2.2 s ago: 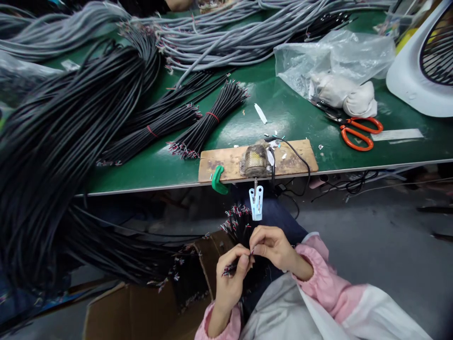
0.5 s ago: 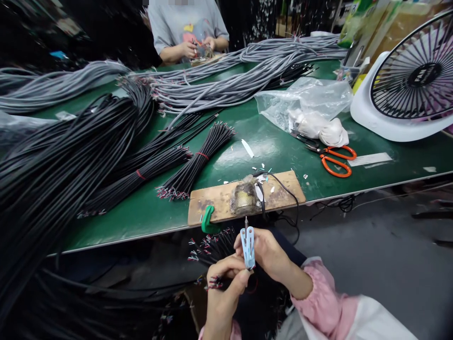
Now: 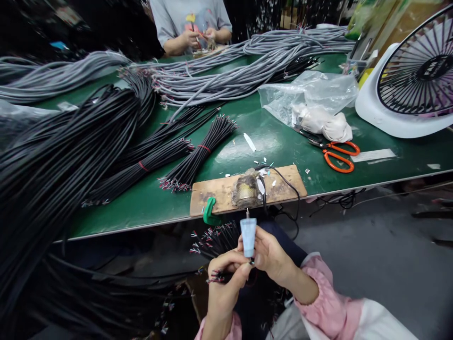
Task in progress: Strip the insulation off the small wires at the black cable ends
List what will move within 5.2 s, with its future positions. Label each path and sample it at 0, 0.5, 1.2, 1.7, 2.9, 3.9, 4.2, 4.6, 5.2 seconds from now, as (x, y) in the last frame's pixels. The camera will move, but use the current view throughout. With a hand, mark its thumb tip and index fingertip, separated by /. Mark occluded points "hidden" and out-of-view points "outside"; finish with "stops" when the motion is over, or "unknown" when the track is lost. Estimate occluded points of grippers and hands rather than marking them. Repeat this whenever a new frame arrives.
bunch of short black cables: (231, 253) (232, 282) (237, 283) (236, 285) (239, 281) (240, 282) (238, 285) (239, 286) (217, 291)
left hand: (250, 264)/(250, 268) (243, 275)/(247, 275) (247, 291)/(249, 299) (248, 289)/(253, 295) (247, 283)/(253, 297) (254, 297)/(254, 306) (256, 309)/(253, 316) (258, 315)/(255, 319) (252, 314)/(254, 310)
right hand: (256, 263)/(242, 240) (253, 266)/(252, 265) (246, 287)/(243, 287) (251, 285)/(245, 292) (248, 278)/(251, 289) (260, 304)/(259, 303) (262, 314)/(258, 313) (255, 296)/(245, 305) (222, 277)/(219, 280)

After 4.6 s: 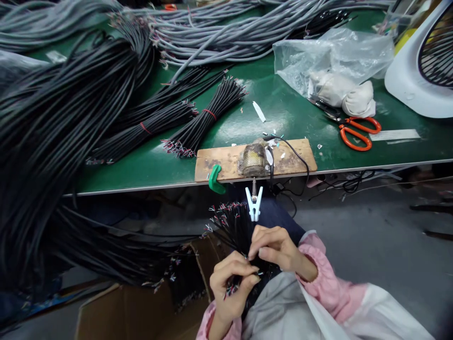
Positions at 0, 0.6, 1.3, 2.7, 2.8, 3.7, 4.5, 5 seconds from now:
bunch of short black cables: (242, 247) (221, 250) (236, 219) (250, 252) (248, 251) (244, 253) (245, 248) (243, 237)
left hand: (258, 272)/(256, 276) (254, 270)/(255, 268) (250, 227)/(249, 233) (236, 254)/(246, 253) (233, 257)/(239, 251) (251, 262)/(254, 268) (246, 255)/(250, 262) (248, 244)/(249, 254)
right hand: (258, 256)/(247, 263) (226, 239)/(222, 243) (256, 187)/(246, 205) (261, 234)/(267, 246) (262, 223)/(266, 234) (254, 254)/(250, 262) (257, 243)/(254, 251) (252, 245)/(254, 248)

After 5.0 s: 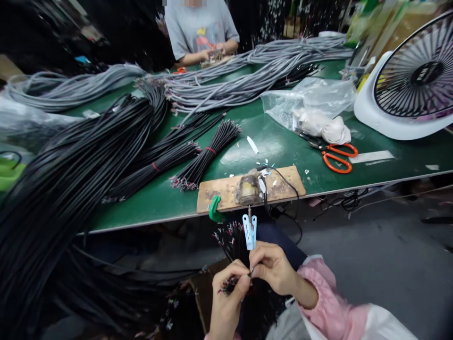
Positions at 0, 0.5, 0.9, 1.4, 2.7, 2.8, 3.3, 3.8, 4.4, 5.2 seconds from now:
bunch of short black cables: (242, 266) (240, 249) (238, 244) (237, 247) (252, 279) (253, 278) (244, 261) (241, 248) (242, 247) (247, 270)
left hand: (247, 273)/(249, 286) (246, 258)/(244, 262) (250, 254)/(249, 262) (250, 255)/(248, 263) (258, 282)/(259, 295) (257, 283)/(258, 293) (249, 271)/(245, 287) (253, 255)/(248, 267) (253, 254)/(249, 266) (259, 274)/(258, 281)
right hand: (249, 273)/(252, 278) (247, 214)/(247, 231) (249, 213)/(238, 233) (261, 214)/(246, 241) (253, 274)/(254, 281) (255, 269)/(257, 279) (257, 225)/(256, 241) (248, 219)/(242, 239) (259, 219)/(250, 243) (246, 272)/(251, 274)

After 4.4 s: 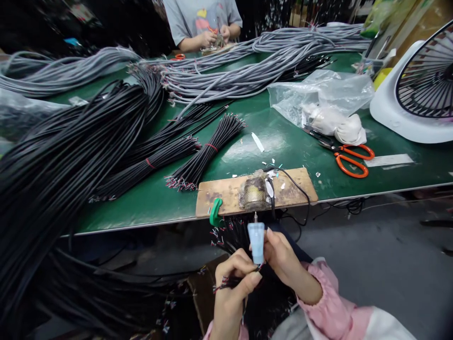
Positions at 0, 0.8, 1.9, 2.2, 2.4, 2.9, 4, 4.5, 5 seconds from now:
bunch of short black cables: (246, 260) (251, 282) (253, 283) stops
left hand: (260, 269)/(255, 281) (263, 287)/(261, 293) (258, 285)/(259, 298) (256, 283)/(260, 296) (256, 284)/(260, 298) (250, 282)/(254, 304) (252, 288)/(257, 303) stops
right hand: (265, 227)/(254, 251) (251, 289)/(255, 288) (256, 282)/(255, 287) (259, 273)/(260, 286) (260, 274)/(261, 289) (259, 273)/(254, 281) (259, 281)/(253, 286) (258, 281)/(254, 287) (261, 278)/(259, 287)

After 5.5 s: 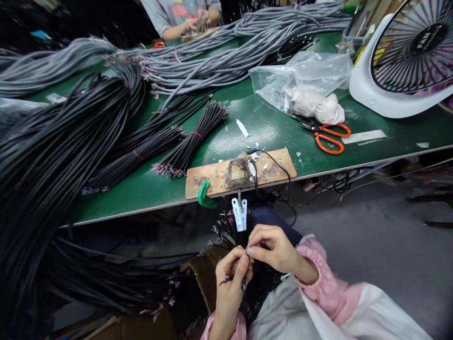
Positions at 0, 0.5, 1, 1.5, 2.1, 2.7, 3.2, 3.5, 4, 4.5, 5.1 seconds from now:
bunch of short black cables: (245, 253) (243, 252) (245, 250) (245, 251) (246, 251) (245, 251) (246, 251) (244, 252) (245, 257) (234, 243) (239, 236)
left hand: (246, 254)/(250, 265) (248, 253)/(246, 269) (243, 250)/(250, 263) (244, 252)/(248, 263) (244, 252)/(248, 265) (241, 249)/(243, 268) (244, 251)/(248, 269) (239, 247)/(240, 271) (241, 255)/(245, 272) (240, 246)/(240, 253) (245, 232)/(246, 243)
right hand: (246, 252)/(246, 253) (243, 247)/(240, 247) (250, 246)/(245, 252) (254, 243)/(247, 245) (247, 245)/(246, 244) (250, 252)/(246, 259) (244, 247)/(249, 255) (246, 248)/(247, 257) (243, 255)/(246, 259) (238, 203)/(239, 219) (238, 199)/(235, 220)

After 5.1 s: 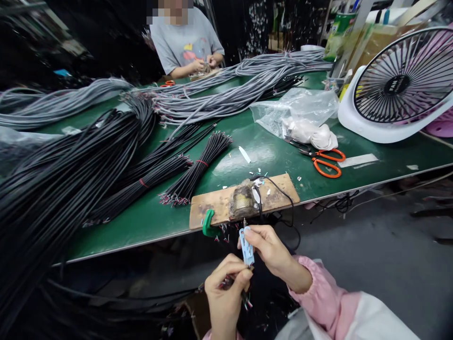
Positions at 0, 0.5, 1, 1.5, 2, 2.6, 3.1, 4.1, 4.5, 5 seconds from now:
bunch of short black cables: (244, 269) (244, 271) (251, 293) (257, 300) (268, 287) (249, 310) outside (256, 324) (256, 323) (252, 313)
left hand: (251, 264)/(252, 277) (249, 267)/(250, 281) (246, 286)/(252, 306) (235, 288)/(250, 304) (264, 294)/(265, 298) (216, 331)/(221, 333) unknown
right hand: (244, 229)/(240, 252) (248, 276)/(241, 261) (250, 289)/(248, 286) (249, 277)/(241, 279) (269, 277)/(264, 281) (251, 338)/(243, 302) outside (260, 284)/(259, 295) (265, 284)/(261, 294) (255, 276)/(253, 285)

